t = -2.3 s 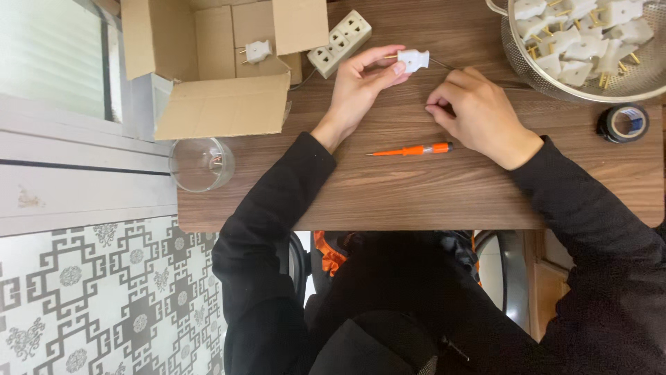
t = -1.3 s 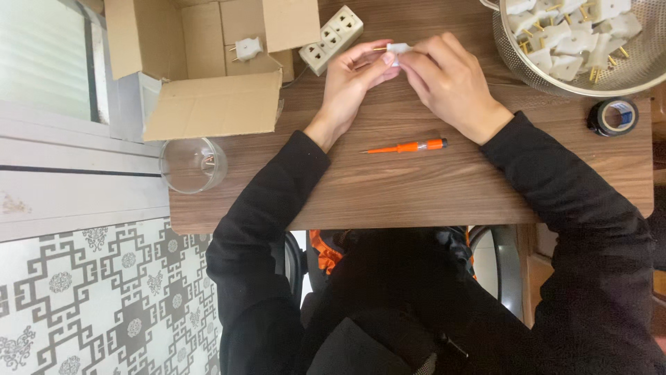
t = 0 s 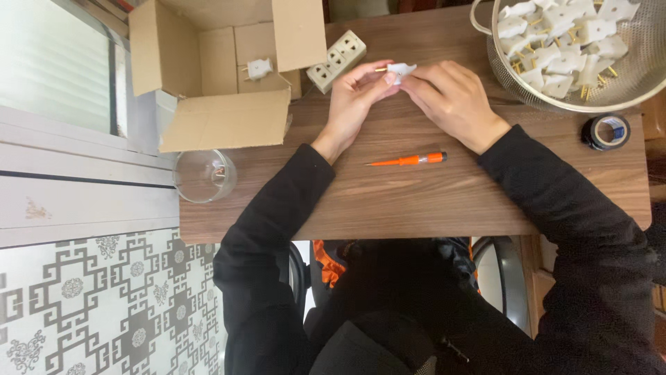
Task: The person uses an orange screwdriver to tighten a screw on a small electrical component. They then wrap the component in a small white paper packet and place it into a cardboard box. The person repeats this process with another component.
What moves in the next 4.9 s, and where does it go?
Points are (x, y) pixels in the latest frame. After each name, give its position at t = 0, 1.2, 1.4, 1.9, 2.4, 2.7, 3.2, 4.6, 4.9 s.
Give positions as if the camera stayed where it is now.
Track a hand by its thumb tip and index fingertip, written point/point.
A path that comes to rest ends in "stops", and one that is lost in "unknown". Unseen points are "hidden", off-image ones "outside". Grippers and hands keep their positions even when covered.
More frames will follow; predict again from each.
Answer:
white two-pin plug: (400, 72) (397, 79) (397, 79) (398, 80) (401, 83) (394, 83) (395, 88) (404, 92) (404, 90)
left hand: (393, 79)/(395, 63) (397, 80)/(394, 63) (395, 79)/(393, 63) (396, 79)/(393, 63) (398, 81)/(394, 62) (395, 78)/(394, 61) (391, 79)/(391, 67) (401, 101)/(408, 84) (409, 106)/(408, 84)
right hand: (405, 81)/(403, 79) (408, 89)/(410, 88) (406, 90)/(410, 92) (402, 93)/(402, 86) (405, 93)/(403, 82) (410, 91)/(406, 86) (410, 90)/(407, 88) (417, 91)/(418, 88) (416, 89)/(420, 84)

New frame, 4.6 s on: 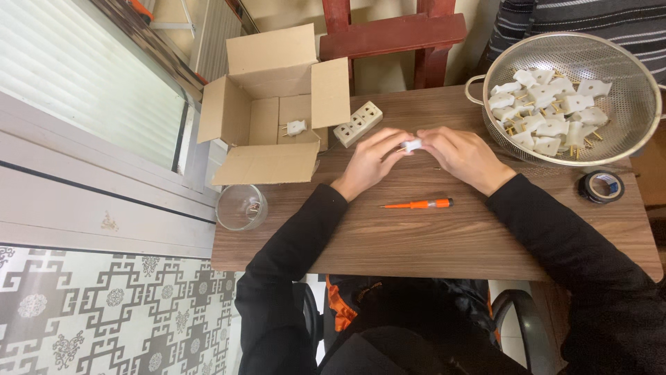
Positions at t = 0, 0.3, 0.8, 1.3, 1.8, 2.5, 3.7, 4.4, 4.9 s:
white two-pin plug: (412, 145) (413, 144) (415, 144) (412, 141) (409, 137) (409, 142) (402, 137) stops
right hand: (423, 144)/(424, 141) (423, 144)/(426, 140) (423, 148)/(423, 136) (420, 146)/(420, 130) (443, 173)/(446, 167) (440, 179)/(440, 175) (412, 144)/(422, 148) (411, 145)/(416, 149) (410, 142)/(412, 141)

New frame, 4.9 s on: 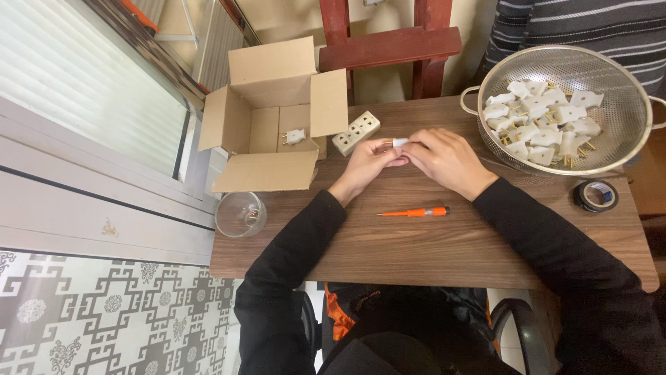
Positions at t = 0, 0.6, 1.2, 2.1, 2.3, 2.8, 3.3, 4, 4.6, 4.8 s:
white two-pin plug: (401, 144) (399, 140) (400, 137) (425, 101) (427, 106) (424, 105) (424, 104) (423, 103) stops
orange screwdriver: (416, 213) (416, 213) (414, 213) (475, 89) (485, 97) (474, 111) (470, 114) (454, 124) (436, 116) (436, 117)
left hand: (403, 150)/(406, 141) (399, 144)/(404, 138) (394, 142)/(399, 134) (417, 111)/(424, 98) (418, 117)/(426, 106) (415, 112)/(424, 102) (415, 110)/(423, 103) (415, 111)/(421, 102) stops
right hand: (407, 150)/(409, 149) (410, 150)/(409, 147) (411, 230)/(412, 205) (465, 88)/(485, 94) (485, 83)/(495, 88) (476, 106)/(486, 107) (472, 112)/(483, 111) (455, 126)/(460, 125) (440, 130)/(444, 124) (429, 127)/(458, 135)

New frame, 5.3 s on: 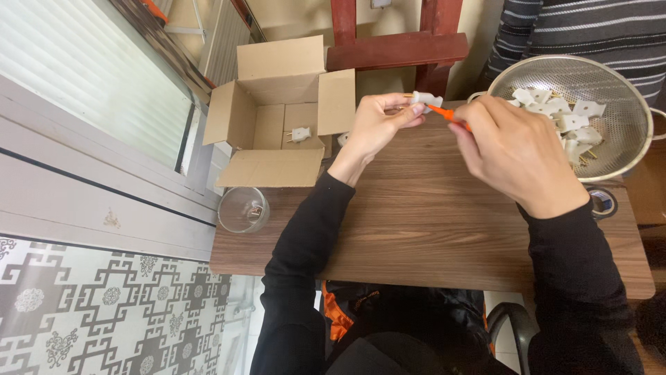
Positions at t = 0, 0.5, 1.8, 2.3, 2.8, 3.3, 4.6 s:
right hand: (458, 122)/(469, 122) (452, 118)/(471, 115) (462, 119)/(476, 110) (464, 119)/(472, 111) (443, 112)/(483, 114) (449, 120)/(472, 106) (459, 115)/(463, 112)

